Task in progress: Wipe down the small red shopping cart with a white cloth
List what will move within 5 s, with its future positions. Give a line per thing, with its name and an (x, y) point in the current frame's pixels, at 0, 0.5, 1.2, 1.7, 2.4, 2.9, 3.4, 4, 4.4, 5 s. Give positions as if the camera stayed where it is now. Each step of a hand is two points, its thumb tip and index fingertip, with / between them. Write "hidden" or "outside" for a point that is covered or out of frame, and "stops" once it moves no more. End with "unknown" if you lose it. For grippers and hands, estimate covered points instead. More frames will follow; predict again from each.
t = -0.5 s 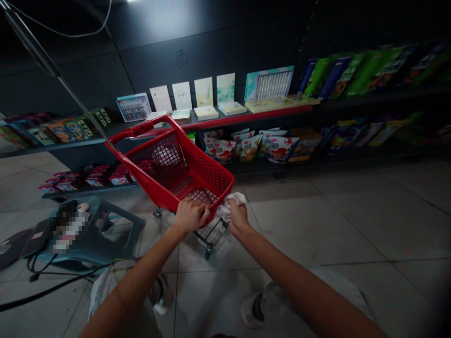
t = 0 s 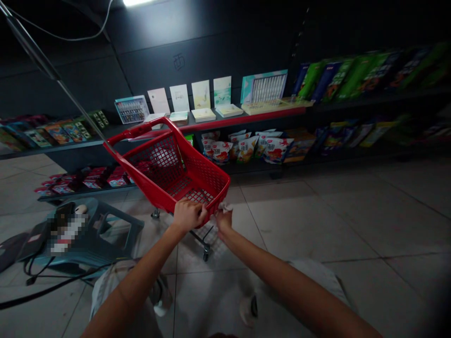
small red shopping cart: (177, 177) (176, 178) (173, 182) (174, 190) (178, 193) (180, 195) (182, 198) (186, 206) (188, 204) (186, 201)
white cloth: (222, 210) (209, 226) (237, 180) (213, 183) (209, 191) (210, 196) (210, 191) (148, 155) (169, 198) (168, 157)
left hand: (204, 205)/(199, 215) (202, 208)/(197, 217) (203, 222)/(191, 227) (194, 244)/(180, 242) (157, 193)/(148, 178) (158, 190)/(144, 173) (154, 189)/(144, 172) (159, 199)/(146, 180) stops
right hand: (215, 210)/(216, 205) (209, 214)/(209, 210) (234, 178)/(238, 172) (217, 189)/(208, 177) (213, 198)/(202, 187) (214, 205)/(206, 184) (216, 200)/(207, 181) (155, 160)/(145, 153) (163, 198)/(162, 192) (172, 160)/(167, 158)

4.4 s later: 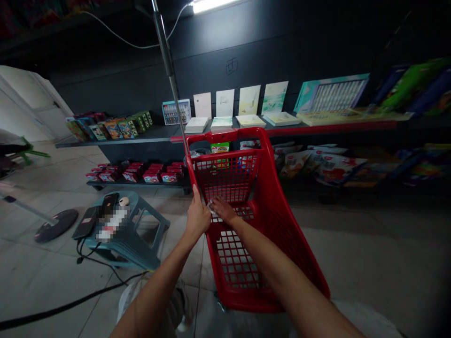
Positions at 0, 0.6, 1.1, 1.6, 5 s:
small red shopping cart: (241, 222) (239, 217) (238, 216) (238, 214) (236, 203)
white cloth: (211, 207) (217, 162) (225, 188) (241, 175) hidden
left hand: (206, 207)/(193, 185) (206, 206)/(193, 183) (205, 206)/(192, 184) (207, 204)/(193, 182) (205, 197)/(193, 177)
right hand: (205, 205)/(204, 199) (221, 167)/(215, 163) (230, 190)/(225, 185) (242, 183)/(238, 175) unknown

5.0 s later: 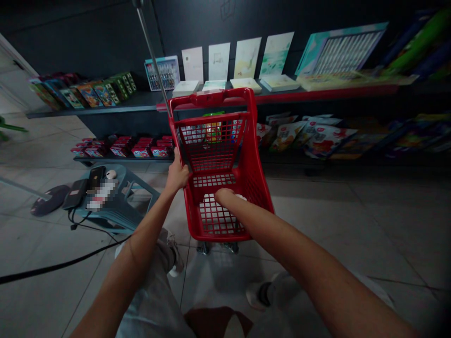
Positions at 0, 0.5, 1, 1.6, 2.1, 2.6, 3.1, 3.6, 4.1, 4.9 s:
white cloth: hidden (199, 171) (198, 198) (201, 202) (204, 207) (207, 223) (209, 218) (213, 223) (217, 224) (215, 227)
left hand: (188, 166)/(176, 146) (187, 169)/(177, 146) (189, 170)/(179, 147) (189, 170)/(178, 148) (189, 168)/(178, 147) (185, 165)/(174, 146) (188, 178)/(179, 157) (189, 175)/(183, 154) (188, 172)/(183, 152) (189, 170)/(188, 151)

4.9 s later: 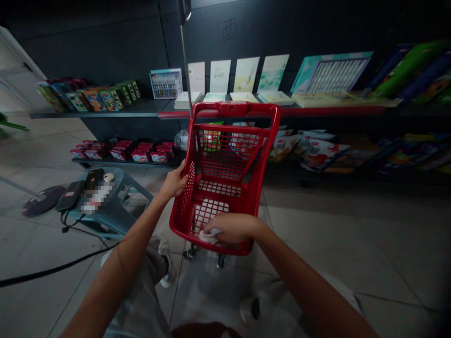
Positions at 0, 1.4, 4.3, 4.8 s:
small red shopping cart: (222, 181) (213, 175) (227, 175) (230, 172)
white cloth: (209, 236) hidden (252, 124) (283, 148)
left hand: (187, 176)/(187, 159) (198, 218)/(196, 223) (187, 201)/(177, 209) (192, 200)/(183, 207)
right hand: (221, 238)/(209, 245) (204, 233)/(204, 234) (254, 139)/(249, 134) (283, 147)/(280, 150)

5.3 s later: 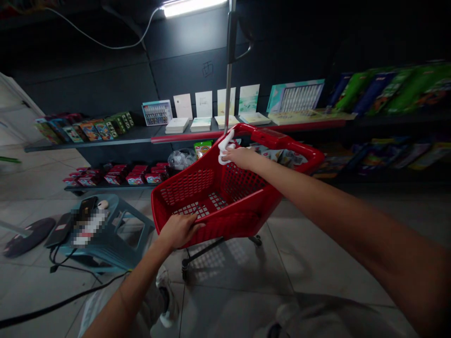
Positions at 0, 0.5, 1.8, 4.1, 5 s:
small red shopping cart: (218, 192) (220, 190) (215, 185) (217, 180) (217, 182)
white cloth: hidden hidden (254, 189) (241, 206) (218, 219)
left hand: (203, 224)/(194, 226) (203, 216)/(196, 218) (203, 203)/(198, 211) stops

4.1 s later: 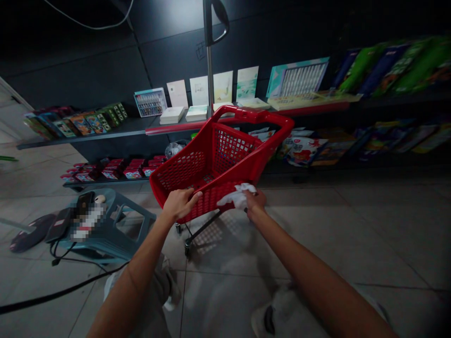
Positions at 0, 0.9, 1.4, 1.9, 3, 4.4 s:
small red shopping cart: (211, 171) (212, 173) (217, 176) (219, 176) (200, 169) (183, 172)
white cloth: (237, 196) (215, 210) (283, 175) (268, 196) (266, 167) (198, 176)
left hand: (200, 193)/(192, 203) (199, 196)/(191, 205) (192, 196)/(185, 207) (196, 190)/(196, 190) (219, 194)/(199, 172) (203, 202)/(186, 178)
right hand: (243, 188)/(246, 188) (220, 201)/(222, 199) (288, 168)/(288, 165) (273, 178)/(270, 178) (265, 186)/(266, 163) (198, 176)/(200, 181)

